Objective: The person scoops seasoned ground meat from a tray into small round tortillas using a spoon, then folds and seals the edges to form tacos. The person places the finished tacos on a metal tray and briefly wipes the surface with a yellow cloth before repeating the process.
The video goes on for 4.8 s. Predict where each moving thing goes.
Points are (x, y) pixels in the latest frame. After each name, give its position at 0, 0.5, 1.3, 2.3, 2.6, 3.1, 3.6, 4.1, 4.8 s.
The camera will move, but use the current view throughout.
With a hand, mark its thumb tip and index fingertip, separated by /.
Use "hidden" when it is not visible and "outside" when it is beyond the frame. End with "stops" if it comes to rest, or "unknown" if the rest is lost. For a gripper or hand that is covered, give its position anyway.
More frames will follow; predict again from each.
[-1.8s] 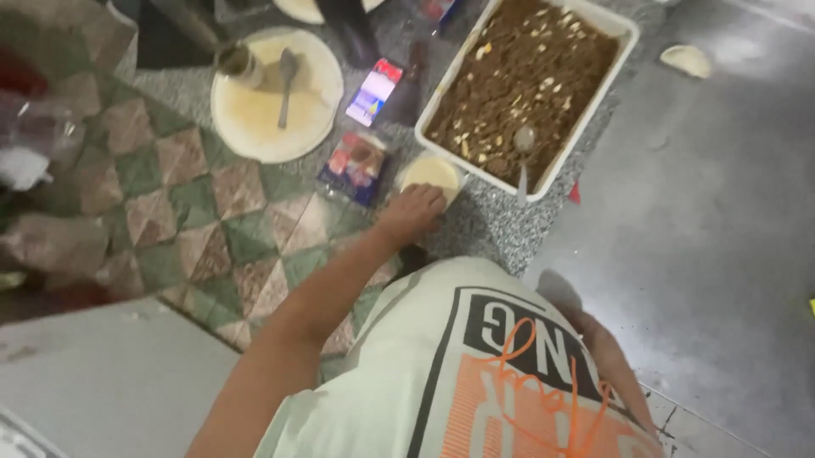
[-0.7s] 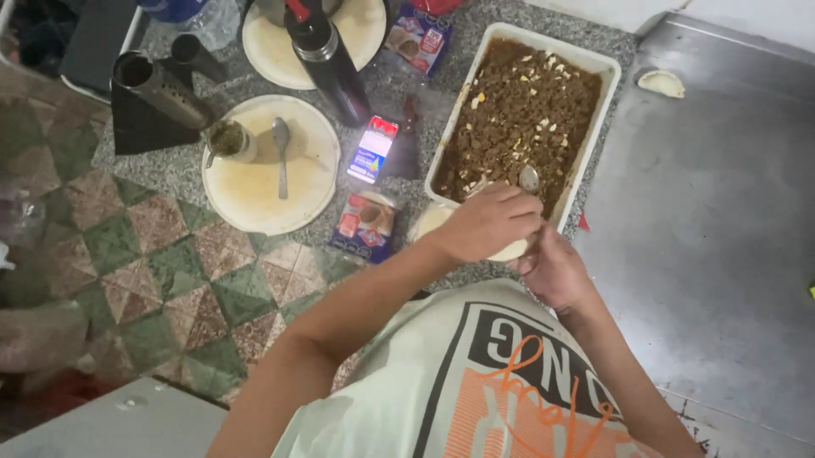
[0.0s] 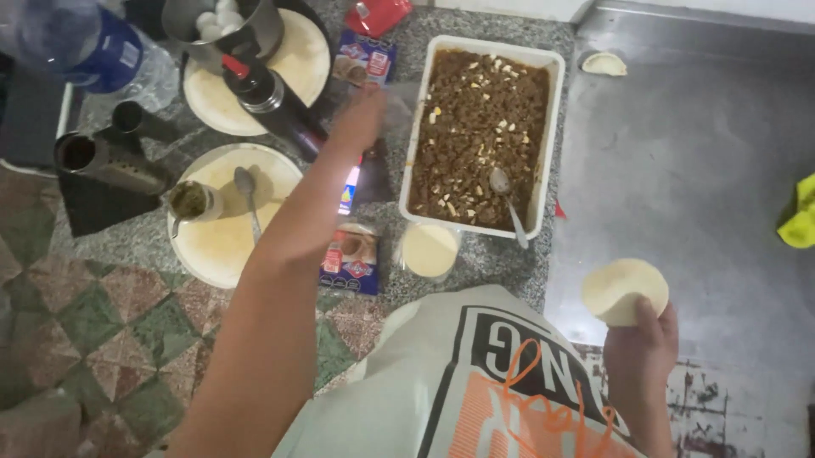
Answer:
round dough tortilla: (624, 291) (533, 263) (389, 240) (424, 183) (487, 151) (476, 159) (451, 165) (414, 198) (400, 208)
metal spoon: (509, 204) (509, 204) (508, 190) (515, 181) (488, 163) (498, 177) (511, 178) (497, 185) (503, 179)
left hand: (383, 108)/(387, 101) (436, 152)/(450, 150) (377, 211)/(398, 207) (403, 170)/(426, 168) (459, 132)/(478, 137) (446, 133)/(473, 136) (420, 144)/(450, 143) (382, 175)/(420, 168) (366, 187)/(403, 178)
right hand: (642, 300)/(645, 279) (554, 270)/(557, 245) (519, 199)/(522, 198) (529, 195)/(522, 184) (503, 210)/(497, 176) (517, 226)/(504, 193) (524, 218)/(516, 196) (515, 201)/(502, 187) (516, 199)/(510, 195)

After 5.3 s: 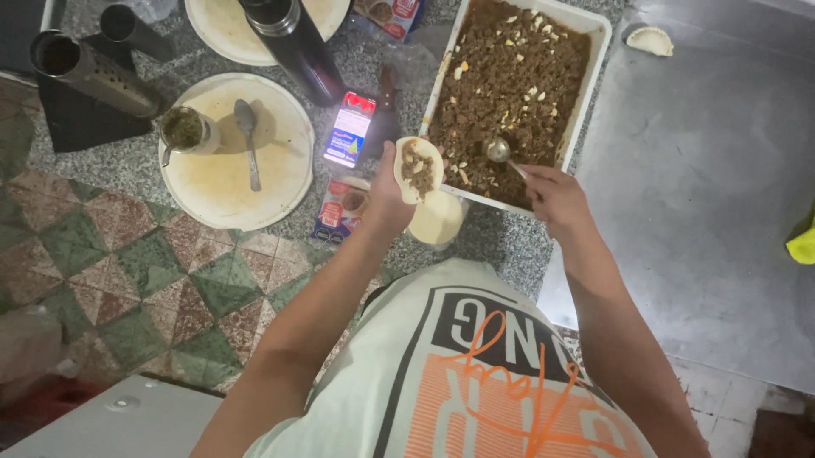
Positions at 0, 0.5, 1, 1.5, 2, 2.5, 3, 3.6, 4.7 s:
round dough tortilla: (418, 169) (469, 152) (485, 125) (490, 122) (498, 137) (474, 136) (474, 171) (504, 174) (530, 153)
metal spoon: (513, 164) (479, 160) (524, 151) (531, 165) (528, 146) (563, 155) (528, 204) stops
left hand: (386, 138)/(424, 135) (446, 116)/(472, 122) (456, 105)/(480, 102) (458, 101)/(494, 93) (474, 104)/(505, 106) (449, 110)/(479, 113) (458, 134)/(490, 148) (489, 159)/(496, 145) (520, 141)/(521, 138)
right hand: (527, 176)/(523, 169) (502, 201)/(493, 168) (523, 199)/(521, 165) (541, 205)/(532, 190) (544, 182)/(533, 172) (567, 191)/(559, 169) (513, 172)/(513, 165) (525, 179)/(523, 174) (545, 155)/(558, 142)

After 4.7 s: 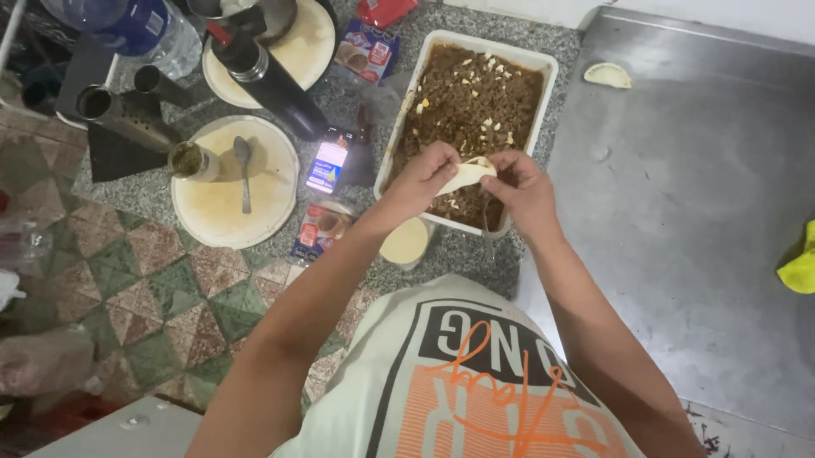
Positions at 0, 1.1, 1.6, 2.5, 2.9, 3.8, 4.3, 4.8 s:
round dough tortilla: (466, 176) (447, 159) (455, 159) (454, 155) (454, 155) (461, 146) (461, 151) (461, 154)
left hand: (454, 165)/(457, 162) (441, 145)/(444, 149) (447, 147)/(451, 150) (461, 151)/(464, 141) (462, 146)/(462, 145) (464, 133)/(466, 126) (465, 136)/(467, 132) (467, 144)/(471, 136)
right hand: (479, 176)/(493, 165) (460, 166)/(469, 155) (463, 166)/(474, 144) (462, 154)/(466, 153) (467, 149)/(468, 149) (477, 156)/(480, 154) (473, 153)/(479, 148) (472, 147)/(478, 148)

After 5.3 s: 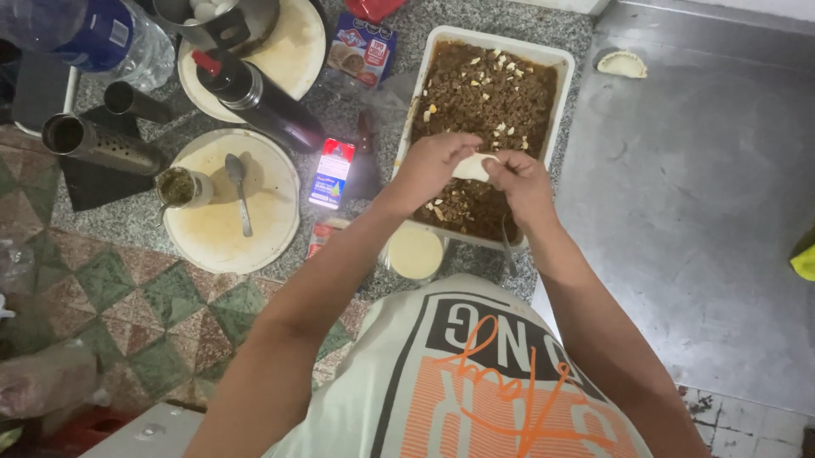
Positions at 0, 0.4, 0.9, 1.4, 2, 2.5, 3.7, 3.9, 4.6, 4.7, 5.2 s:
round dough tortilla: (474, 167) (471, 169) (471, 169) (475, 176) (479, 175) (478, 177) (464, 196) (463, 189) (461, 185) stops
left hand: (475, 154)/(477, 149) (473, 159)/(474, 155) (470, 158)/(466, 158) (475, 161)/(472, 159) (473, 151)/(482, 128) (475, 154)/(485, 123) (482, 178)/(476, 165) (484, 167)/(480, 158) (470, 156)/(475, 152) (471, 157)/(476, 152) (473, 150)/(466, 144)
right hand: (483, 161)/(487, 166) (474, 165)/(476, 159) (467, 167)/(471, 157) (466, 169)/(467, 161) (481, 155)/(484, 159) (484, 157)/(487, 158) (478, 171)/(484, 163) (478, 169)/(484, 154) (475, 172)/(480, 164) stops

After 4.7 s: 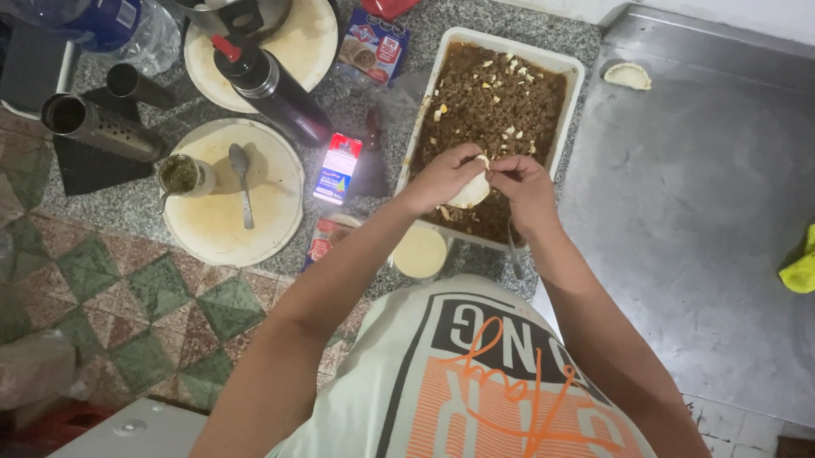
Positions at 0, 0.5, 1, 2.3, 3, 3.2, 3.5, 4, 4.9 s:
round dough tortilla: (472, 186) (474, 183) (483, 175) (474, 162) (474, 158) (477, 156) (480, 165) (474, 157) (472, 153)
left hand: (482, 158)/(486, 154) (485, 151)/(476, 146) (497, 195)/(485, 155) (485, 183)/(471, 141) (485, 181)/(463, 138) (489, 183)/(465, 137) (493, 186)/(475, 147) (485, 174)/(466, 143) (482, 172)/(460, 140)

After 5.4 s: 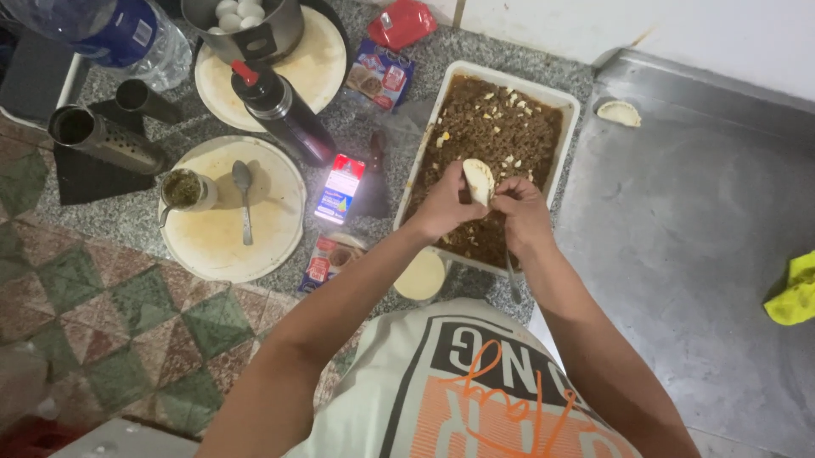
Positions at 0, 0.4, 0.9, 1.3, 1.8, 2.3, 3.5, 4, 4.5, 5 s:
round dough tortilla: (479, 182) (474, 177) (474, 175) (480, 176) (469, 168) (479, 174) (477, 170) (470, 168) (473, 177) (479, 188)
left hand: (485, 205)/(466, 164) (481, 200)/(462, 162) (478, 197)/(460, 161) (489, 204)/(464, 162) (480, 188)/(459, 157) (487, 200)/(469, 163) (487, 196)/(468, 157) (483, 188)/(465, 162) (479, 182)/(471, 163) (483, 196)/(475, 172)

